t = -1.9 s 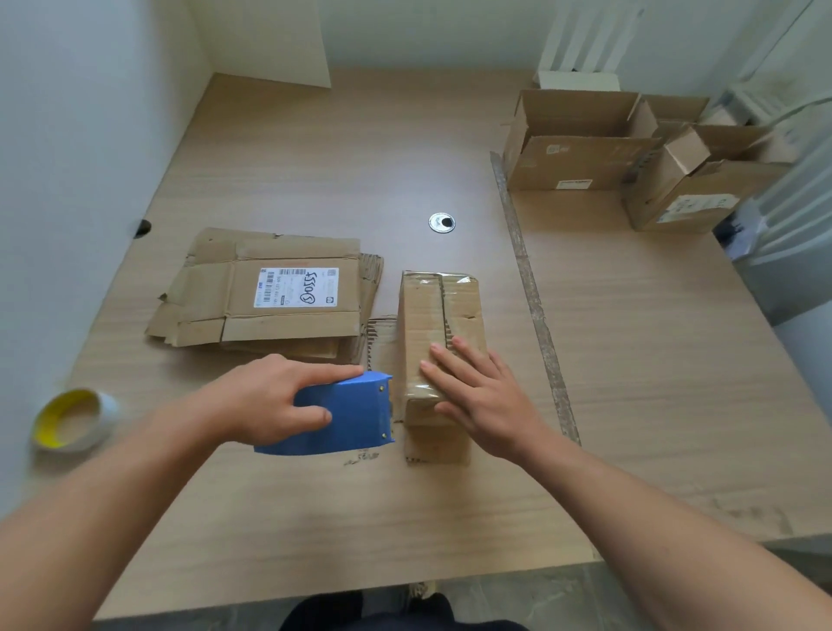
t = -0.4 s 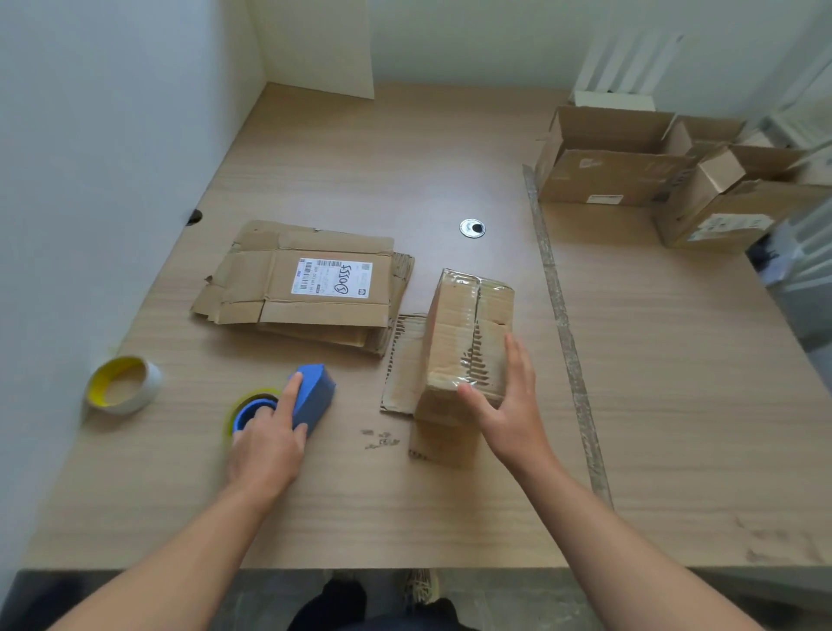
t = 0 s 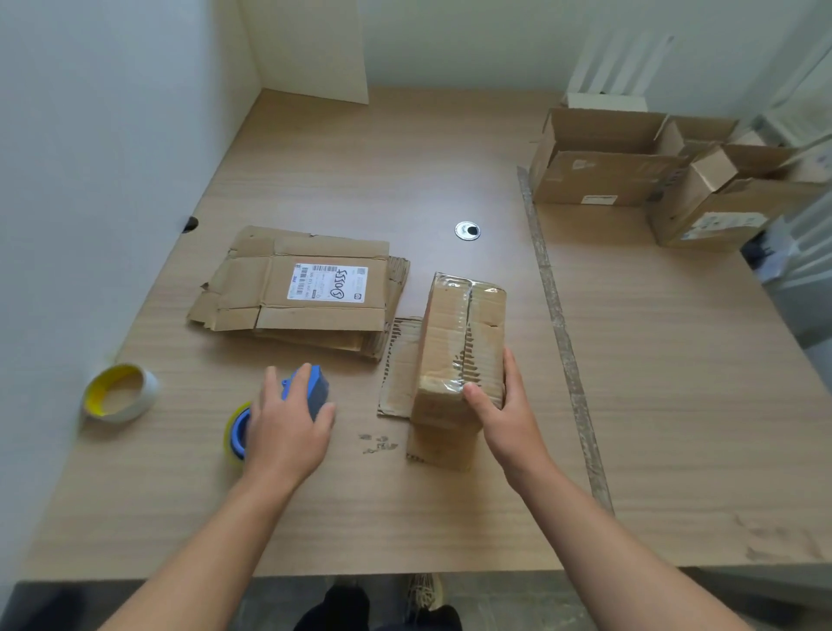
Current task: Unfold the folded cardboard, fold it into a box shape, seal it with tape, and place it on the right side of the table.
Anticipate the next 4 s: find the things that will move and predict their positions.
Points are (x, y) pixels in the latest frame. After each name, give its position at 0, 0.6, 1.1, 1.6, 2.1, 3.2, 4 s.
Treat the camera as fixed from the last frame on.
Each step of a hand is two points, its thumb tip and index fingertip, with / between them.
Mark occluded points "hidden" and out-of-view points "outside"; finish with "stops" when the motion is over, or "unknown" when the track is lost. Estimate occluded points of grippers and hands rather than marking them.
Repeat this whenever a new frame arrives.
cardboard box with red print: (456, 358) (457, 351) (455, 352) (467, 394) (455, 398) (455, 391) (463, 394)
left hand: (329, 402)/(303, 363) (426, 364)/(410, 348) (423, 374)/(415, 352) (414, 380)/(423, 356) (406, 376)/(367, 353) (428, 374)/(405, 373) (408, 367)/(399, 339)
right hand: (464, 385)/(500, 343) (461, 399)/(496, 353) (468, 390)/(488, 354) (512, 346)/(517, 324) (513, 363)/(519, 341) (468, 381)/(523, 352) (511, 357)/(510, 340)

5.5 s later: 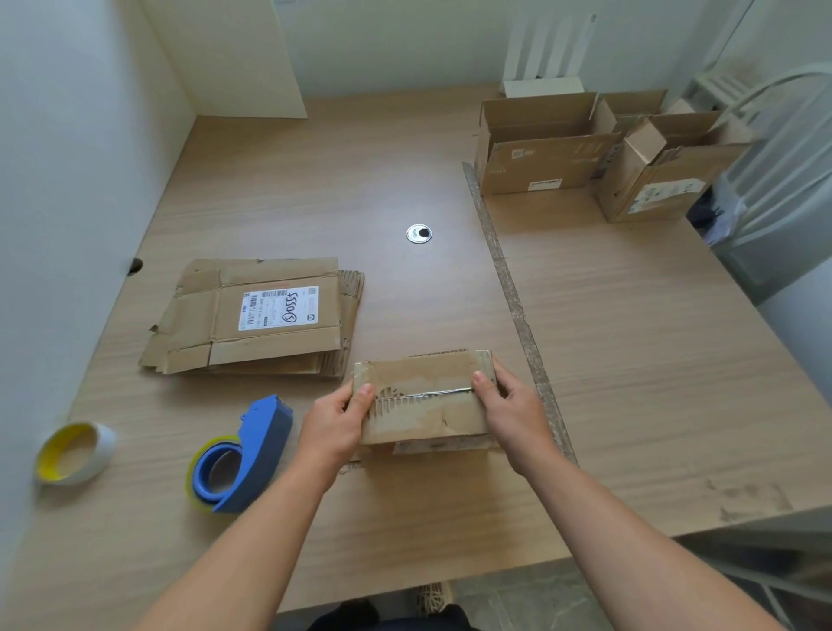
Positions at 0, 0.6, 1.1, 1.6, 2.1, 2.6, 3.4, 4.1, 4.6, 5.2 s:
cardboard box with red print: (425, 402) (427, 371) (428, 356) (425, 335) (430, 349) (420, 351) (409, 317) (429, 339) (432, 372) (430, 403)
left hand: (370, 383)/(374, 381) (344, 340)/(371, 345) (357, 345)/(351, 326) (373, 354)/(347, 316) (383, 368)/(362, 319) (369, 382)/(350, 330) (361, 357)/(339, 325) (378, 366)/(362, 320) (384, 404)/(366, 356) (356, 385)/(329, 339)
right hand: (470, 370)/(478, 358) (493, 350)/(492, 319) (498, 322)/(489, 302) (504, 317)/(499, 318) (496, 338)/(488, 332) (509, 321)/(486, 323) (489, 336)/(476, 322) (483, 334)/(494, 305) (546, 333)/(502, 336) (504, 353)/(504, 330)

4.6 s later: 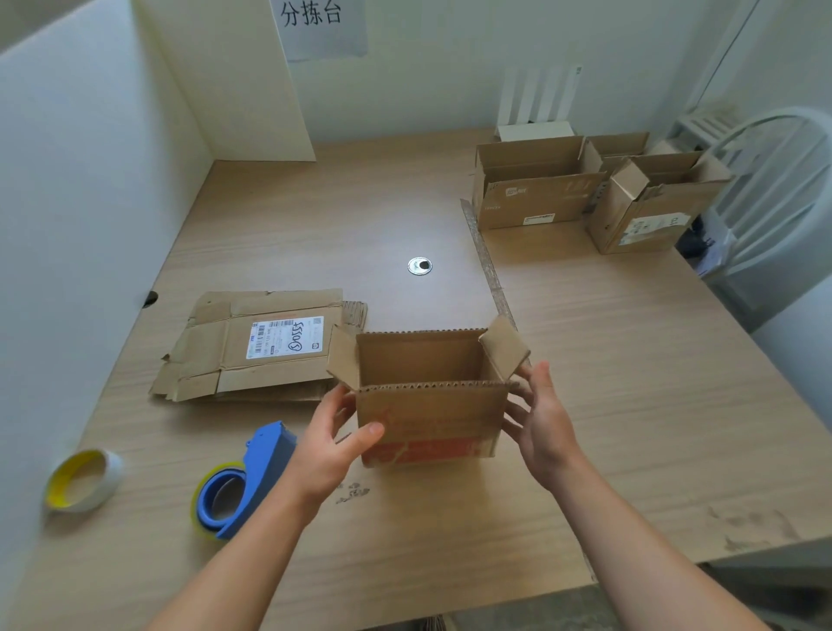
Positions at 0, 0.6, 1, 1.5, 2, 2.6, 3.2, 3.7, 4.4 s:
cardboard box with red print: (429, 397) (427, 427) (426, 429) (429, 426) (430, 431) (430, 419) (430, 416) (427, 418) (426, 409)
left hand: (383, 428)/(367, 383) (357, 409)/(332, 365) (365, 423)/(338, 371) (362, 433)/(347, 377) (390, 502)/(361, 395) (378, 435)/(385, 409) (380, 438)/(356, 372) (383, 458)/(341, 381) (379, 424)/(372, 400)
right hand: (538, 359)/(497, 362) (497, 378)/(497, 357) (464, 383)/(473, 366) (457, 353)/(470, 365) (473, 372)/(473, 345) (482, 366)/(473, 350) (497, 360)/(496, 336) (529, 417)/(520, 397) (467, 437)/(492, 387)

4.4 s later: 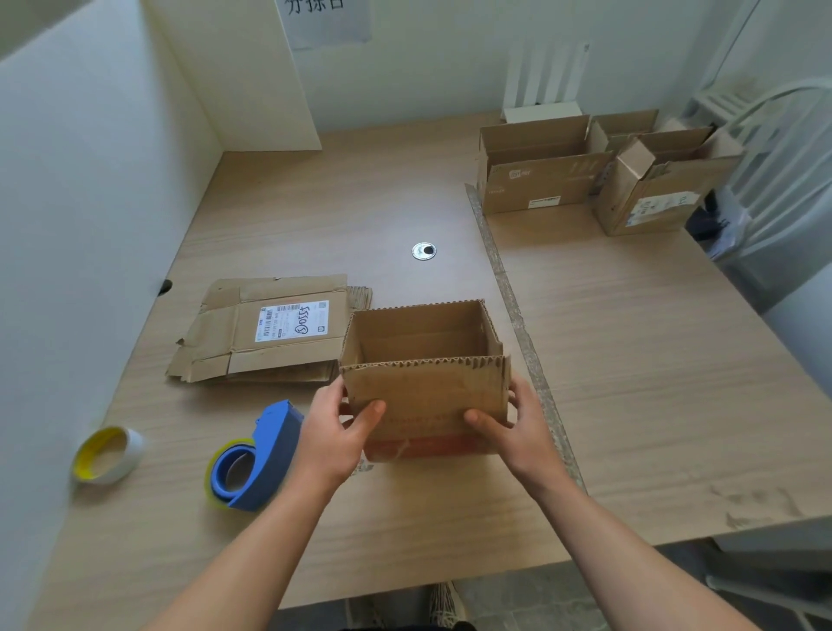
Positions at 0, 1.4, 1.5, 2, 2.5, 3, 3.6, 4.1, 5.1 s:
cardboard box with red print: (424, 384) (558, 268) (570, 250) (569, 191) (566, 189) (570, 196) stops
cardboard box with handwritten white label: (268, 329) (268, 329) (268, 329) (268, 329) (268, 329) (268, 329) (268, 329) (268, 329) (291, 338)
left hand: (379, 399)/(372, 376) (471, 282)/(462, 247) (477, 261)/(470, 228) (490, 220)/(486, 201) (500, 226)/(491, 211) (499, 227)/(487, 208) (359, 305)/(350, 282) (222, 389)/(215, 360) (241, 332)/(206, 314)
right hand: (464, 411)/(489, 364) (568, 295)/(626, 265) (580, 277)/(631, 248) (579, 218)/(616, 188) (579, 217)/(606, 199) (606, 226)/(636, 227) (443, 284)/(447, 274) (313, 352)/(322, 340) (316, 309)/(343, 288)

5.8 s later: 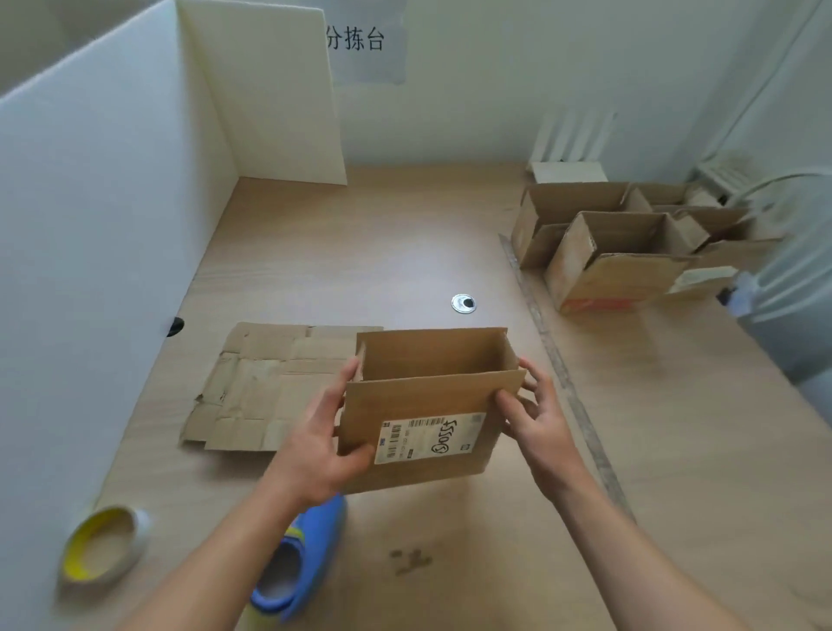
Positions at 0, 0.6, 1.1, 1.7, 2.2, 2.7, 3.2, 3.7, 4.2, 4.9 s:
blue tape dispenser: (299, 559) (299, 559) (299, 559) (299, 559) (299, 559) (298, 534) (290, 543) (291, 502) (396, 508) (418, 515)
cardboard box with handwritten white label: (426, 414) (460, 497) (477, 494) (455, 495) (440, 502) (445, 499) (449, 500) (446, 502) (450, 513) (450, 513)
left hand: (376, 450)/(356, 360) (411, 522)/(384, 455) (434, 514)/(429, 496) (405, 505)/(394, 490) (398, 519)/(382, 511) (338, 540)/(319, 502) (322, 556)/(299, 501) (306, 546)/(299, 486) (399, 568)/(434, 515) (419, 553)/(459, 495)
right hand: (496, 389)/(511, 356) (544, 502)/(559, 450) (554, 475)/(562, 460) (522, 471)/(529, 460) (507, 500)/(503, 479) (430, 535)/(422, 499) (429, 537)/(419, 494) (430, 514)/(422, 482) (463, 487)/(447, 452) (477, 485)/(467, 490)

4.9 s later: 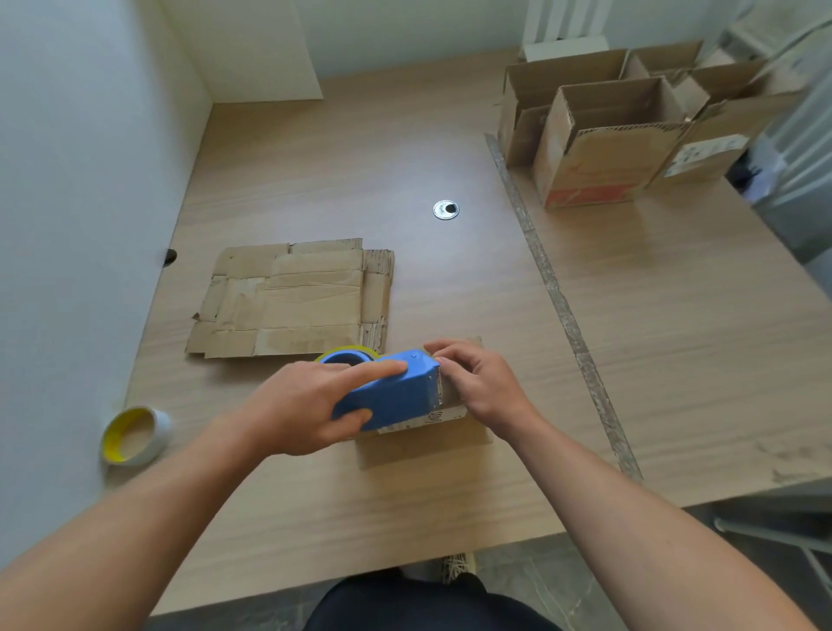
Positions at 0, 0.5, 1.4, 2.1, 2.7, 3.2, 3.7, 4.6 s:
blue tape dispenser: (381, 388) (375, 386) (408, 376) (408, 376) (380, 381) (264, 391) (219, 396) (251, 416)
left hand: (368, 408)/(403, 359) (371, 382)/(403, 346) (413, 367)/(437, 338) (414, 364)/(435, 337) (384, 372)/(413, 343) (276, 385)/(320, 352) (234, 391)/(278, 363) (266, 412)/(304, 384)
right hand: (436, 360)/(427, 365) (461, 355)/(458, 355) (494, 373)/(493, 372) (491, 365)/(502, 355) (472, 351)/(474, 352) (467, 350)/(473, 340) (467, 350)/(472, 340) (350, 384)/(361, 348)

